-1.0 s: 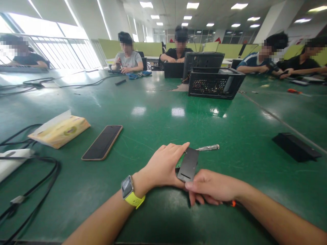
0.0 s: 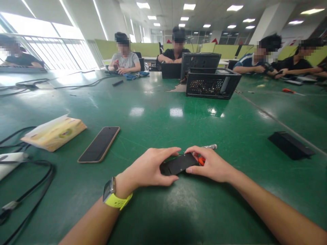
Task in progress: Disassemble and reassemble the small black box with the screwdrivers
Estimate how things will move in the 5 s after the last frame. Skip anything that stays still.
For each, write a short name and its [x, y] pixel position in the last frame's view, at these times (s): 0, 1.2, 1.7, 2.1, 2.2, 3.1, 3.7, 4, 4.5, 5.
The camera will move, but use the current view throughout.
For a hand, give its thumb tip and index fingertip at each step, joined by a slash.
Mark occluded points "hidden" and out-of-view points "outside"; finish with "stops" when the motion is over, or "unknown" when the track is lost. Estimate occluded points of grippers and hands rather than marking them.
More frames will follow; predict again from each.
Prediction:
flat black box cover: [180, 164] [177, 163] [178, 163] [177, 163] [177, 164] [176, 167] [177, 172] [176, 166] [177, 170] [178, 170]
black box base with green circuit board: hidden [177, 171] [178, 172] [176, 174] [176, 174] [176, 177] [177, 182] [177, 178] [180, 180] [181, 181]
orange and black screwdriver: [201, 161] [194, 161] [198, 162] [199, 165] [199, 165] [201, 167] [202, 168] [203, 166] [200, 171] [202, 172]
left hand: [175, 181]/[181, 152] [170, 173]/[177, 156] [168, 174]/[171, 155] [166, 173]/[171, 156] [168, 176]/[170, 156] [166, 178]/[169, 157] [167, 188]/[172, 162] [167, 176]/[172, 161] [178, 184]/[178, 164] [180, 180]/[180, 165]
right hand: [187, 171]/[185, 156] [180, 173]/[184, 159] [183, 172]/[187, 159] [184, 174]/[188, 161] [184, 174]/[188, 161] [188, 179]/[187, 166] [190, 181]/[188, 166] [190, 175]/[190, 165] [188, 182]/[187, 170] [188, 183]/[188, 171]

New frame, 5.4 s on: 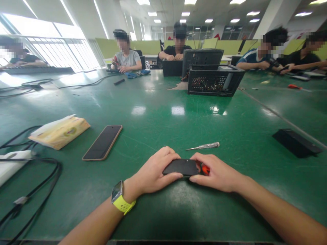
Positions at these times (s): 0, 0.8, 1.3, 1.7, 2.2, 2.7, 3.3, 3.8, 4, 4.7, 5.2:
orange and black screwdriver: [204, 169] [205, 168] [205, 169] [206, 169] [206, 169] [206, 169] [206, 168] [232, 162] [235, 164] [204, 163] [204, 164]
right hand: [192, 180]/[192, 169] [191, 179]/[192, 173] [192, 178]/[192, 173] [193, 178]/[191, 172] [193, 178]/[192, 174] [192, 178]/[190, 172] [192, 178]/[189, 169] [226, 125]/[223, 132] [222, 129]/[220, 135] [190, 180]/[186, 159] [189, 176]/[186, 159]

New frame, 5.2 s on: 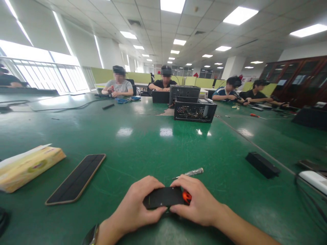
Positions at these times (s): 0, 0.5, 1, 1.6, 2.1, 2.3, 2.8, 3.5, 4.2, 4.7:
orange and black screwdriver: [187, 197] [185, 198] [190, 189] [175, 171] [168, 176] [175, 175] [172, 175] [178, 174] [181, 172] [197, 171]
left hand: [164, 208]/[166, 194] [163, 208]/[164, 189] [164, 215]/[165, 191] [164, 210]/[166, 194] [167, 216]/[165, 195] [168, 211]/[165, 196] stops
right hand: [173, 212]/[171, 192] [174, 209]/[171, 193] [178, 196]/[176, 182] [184, 136]/[181, 145] [168, 148]/[167, 158] [170, 153]/[180, 162] [180, 166]/[172, 157] [186, 166]/[179, 159] [187, 165]/[181, 159] [192, 157]/[201, 164]

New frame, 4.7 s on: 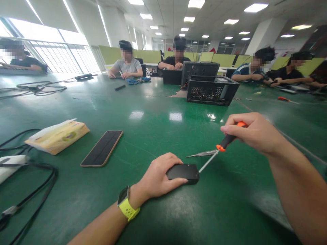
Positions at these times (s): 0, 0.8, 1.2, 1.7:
orange and black screwdriver: [221, 148] [223, 169] [215, 170] [209, 176]
right hand: [217, 132]/[226, 141] [226, 154]/[229, 165] [223, 158]/[224, 168] [215, 169]/[223, 183]

